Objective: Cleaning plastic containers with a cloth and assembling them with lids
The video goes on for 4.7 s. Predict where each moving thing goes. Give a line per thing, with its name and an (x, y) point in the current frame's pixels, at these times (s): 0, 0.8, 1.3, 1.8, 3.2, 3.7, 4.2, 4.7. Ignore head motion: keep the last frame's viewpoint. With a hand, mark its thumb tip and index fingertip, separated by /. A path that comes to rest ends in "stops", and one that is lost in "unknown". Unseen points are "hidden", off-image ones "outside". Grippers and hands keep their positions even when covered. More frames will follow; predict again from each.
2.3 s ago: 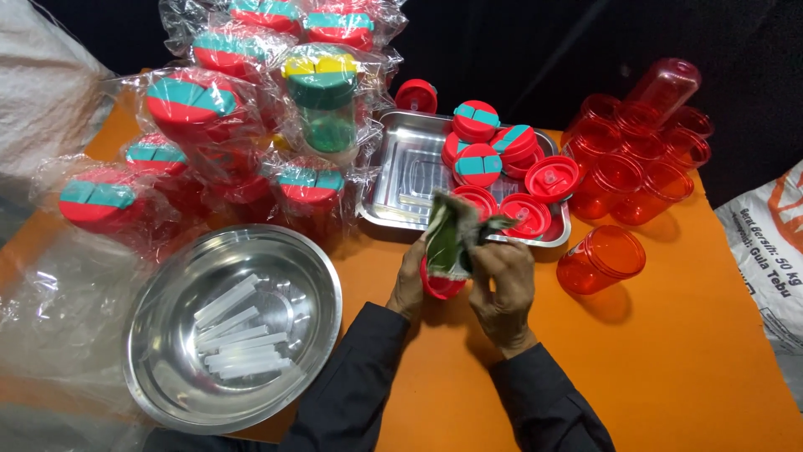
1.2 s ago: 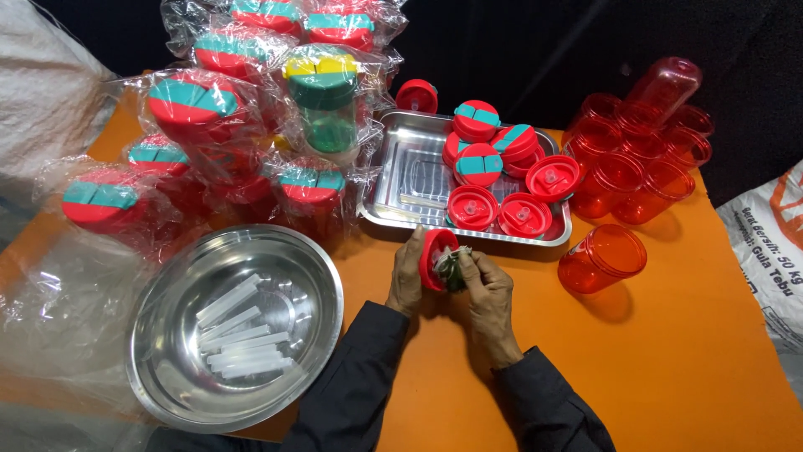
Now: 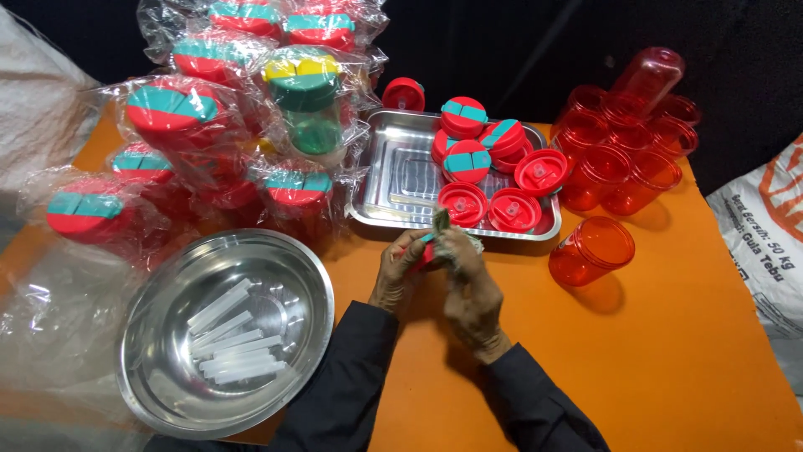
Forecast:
red lid with teal flaps: (427, 250) (432, 252) (427, 248) (426, 241) (432, 268) (426, 282) (417, 241) (439, 279)
green and white leaf-print cloth: (452, 240) (464, 243) (449, 241) (415, 261) (460, 237) (429, 251) (409, 253) (455, 266)
left hand: (418, 239)/(431, 232) (417, 243)/(429, 235) (409, 233)/(425, 231) (403, 230)/(432, 239) (405, 233)/(447, 244) (416, 237)/(449, 240) (396, 230)/(424, 238) (440, 239)/(455, 266)
right hand: (447, 260)/(445, 243) (471, 250)/(464, 242) (456, 258)/(457, 242) (425, 278)/(405, 263) (472, 246)/(462, 237) (440, 264)/(432, 238) (401, 285)/(390, 267) (469, 246)/(459, 236)

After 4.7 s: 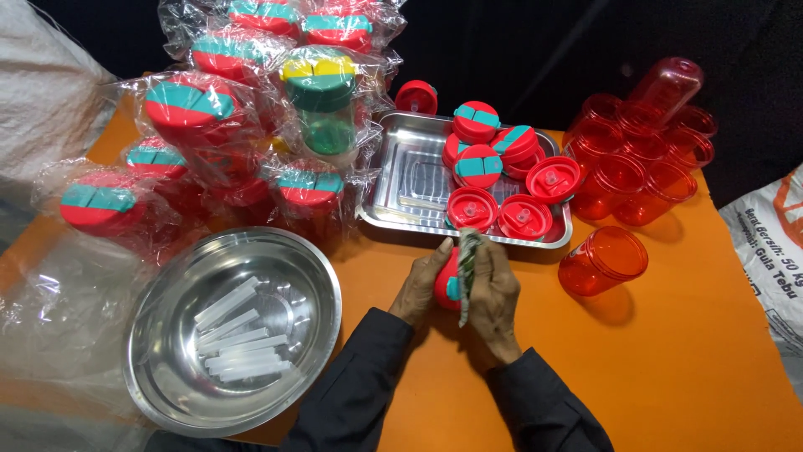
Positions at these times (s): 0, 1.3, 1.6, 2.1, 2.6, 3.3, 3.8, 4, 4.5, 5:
red lid with teal flaps: (449, 281) (440, 245) (440, 288) (431, 261) (441, 270) (436, 245) (431, 263) (430, 242) (440, 274) (435, 262)
green and white leaf-print cloth: (467, 269) (417, 271) (449, 277) (459, 280) (444, 267) (423, 268) (453, 260) (422, 268) (464, 253) (426, 274)
left hand: (451, 241)/(466, 269) (403, 228)/(431, 234) (449, 242)/(465, 257) (405, 231)/(443, 233) (441, 240)/(465, 233) (419, 255)/(437, 256) (412, 232)/(444, 234) (409, 249)/(425, 240) (427, 238)/(455, 252) (425, 247)/(435, 235)
right hand: (482, 249)/(471, 238) (424, 283)/(413, 259) (473, 257)/(460, 246) (476, 269)/(464, 243) (446, 271)/(448, 243) (427, 288)/(427, 255) (459, 264)/(452, 241) (426, 289)/(428, 255) (472, 257)/(462, 239) (434, 278)/(435, 246)

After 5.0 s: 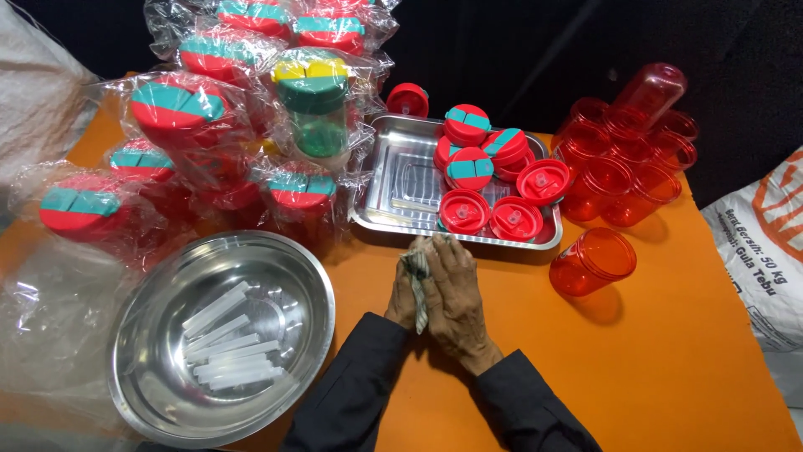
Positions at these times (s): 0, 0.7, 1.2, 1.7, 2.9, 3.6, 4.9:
red lid with teal flaps: (426, 264) (419, 248) (426, 275) (417, 251) (422, 258) (430, 274) (407, 287)
green and white leaf-print cloth: (418, 276) (403, 281) (451, 261) (422, 274) (467, 328) (488, 305) (508, 322)
left hand: (416, 250)/(425, 237) (386, 240)/(435, 265) (411, 238)/(441, 249) (407, 245)/(433, 243) (430, 253)/(422, 241) (456, 285)/(421, 245) (240, 378)/(235, 368)
right hand: (426, 280)/(426, 248) (416, 299)/(415, 265) (461, 268)/(452, 244) (421, 283)/(432, 245) (469, 336)/(488, 290) (453, 336)/(464, 306) (247, 335)/(235, 331)

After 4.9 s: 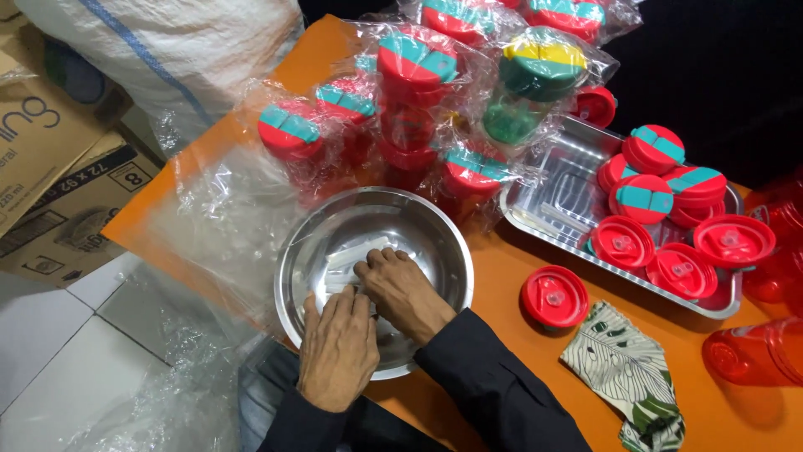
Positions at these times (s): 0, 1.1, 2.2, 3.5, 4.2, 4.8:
red lid with teal flaps: (555, 298) (567, 298) (543, 280) stops
translucent plastic straw: hidden (619, 272) (584, 280) (560, 273) (563, 278) (565, 279)
left hand: (370, 320)/(366, 309) (596, 350)/(555, 276) (553, 289)/(551, 277) (539, 287)/(547, 281) stops
right hand: (375, 282)/(366, 275) (617, 290)/(619, 279) (566, 282)/(569, 275) (554, 280)/(558, 277) (553, 279)/(559, 280) (559, 283)/(559, 275)

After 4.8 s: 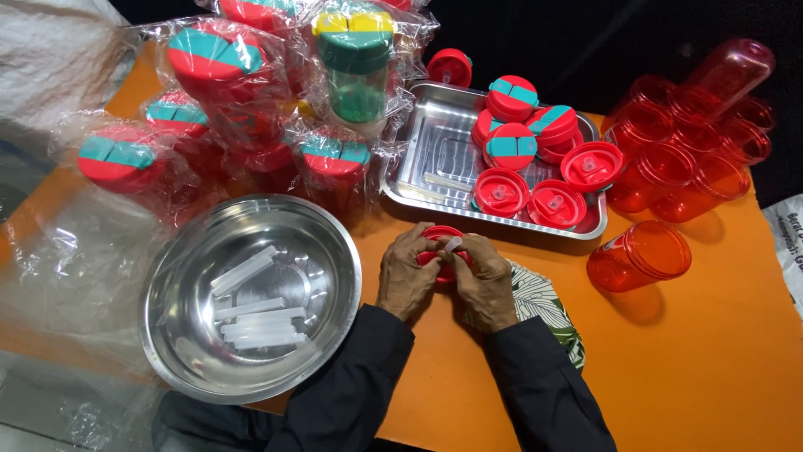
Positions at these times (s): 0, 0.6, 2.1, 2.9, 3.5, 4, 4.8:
red lid with teal flaps: (442, 251) (441, 250) (444, 255) (424, 243) (425, 246) (430, 251) (430, 251)
green and white leaf-print cloth: (538, 308) (538, 308) (499, 298) (461, 276) (513, 248) (471, 222) (470, 223)
translucent plastic straw: (450, 246) (451, 244) (447, 246) (420, 218) (446, 216) (455, 242) (456, 242)
left hand: (441, 258)/(443, 250) (437, 259)/(442, 249) (464, 291)/(434, 227) (453, 266)/(406, 217) (453, 258)/(414, 217) (464, 277)/(422, 227) (453, 263)/(422, 227)
right hand: (447, 251)/(444, 244) (442, 248)/(448, 248) (474, 276)/(503, 262) (488, 290)/(486, 283) (529, 236)/(525, 228) (499, 246)/(492, 220) (494, 251)/(488, 223)

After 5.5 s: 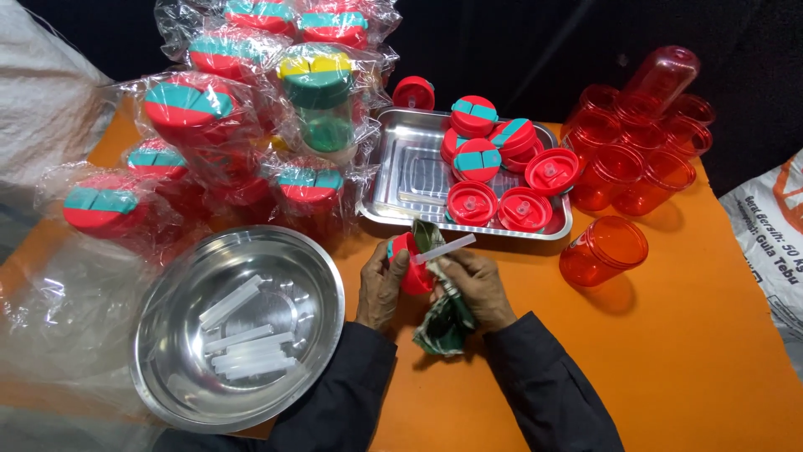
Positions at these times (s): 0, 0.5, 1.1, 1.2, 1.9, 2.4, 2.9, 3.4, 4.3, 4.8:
red lid with teal flaps: (409, 264) (414, 258) (413, 264) (413, 265) (402, 250) (411, 255) (410, 255) (411, 255) (415, 260) (425, 266)
green and white leaf-print cloth: (443, 305) (472, 289) (462, 306) (451, 309) (491, 267) (463, 223) (465, 220) (457, 298) (458, 299) (474, 287)
translucent plastic straw: (445, 249) (447, 243) (448, 249) (449, 250) (433, 227) (443, 240) (443, 241) (449, 240) (446, 241) (453, 243)
left hand: (406, 250)/(408, 237) (427, 263)/(406, 231) (416, 256)/(407, 236) (414, 251)/(417, 240) (421, 256)/(388, 231) (448, 279)/(391, 226) (442, 278)/(394, 232) (435, 274)/(401, 233) (412, 254)/(408, 242) (442, 278)/(419, 247)
right hand: (435, 267)/(429, 252) (474, 249)/(467, 241) (455, 266)/(442, 249) (443, 268)/(432, 252) (512, 229)/(511, 215) (478, 252)/(472, 221) (480, 248)/(472, 220) (466, 251)/(454, 231) (459, 254)/(445, 240) (487, 242)/(478, 226)

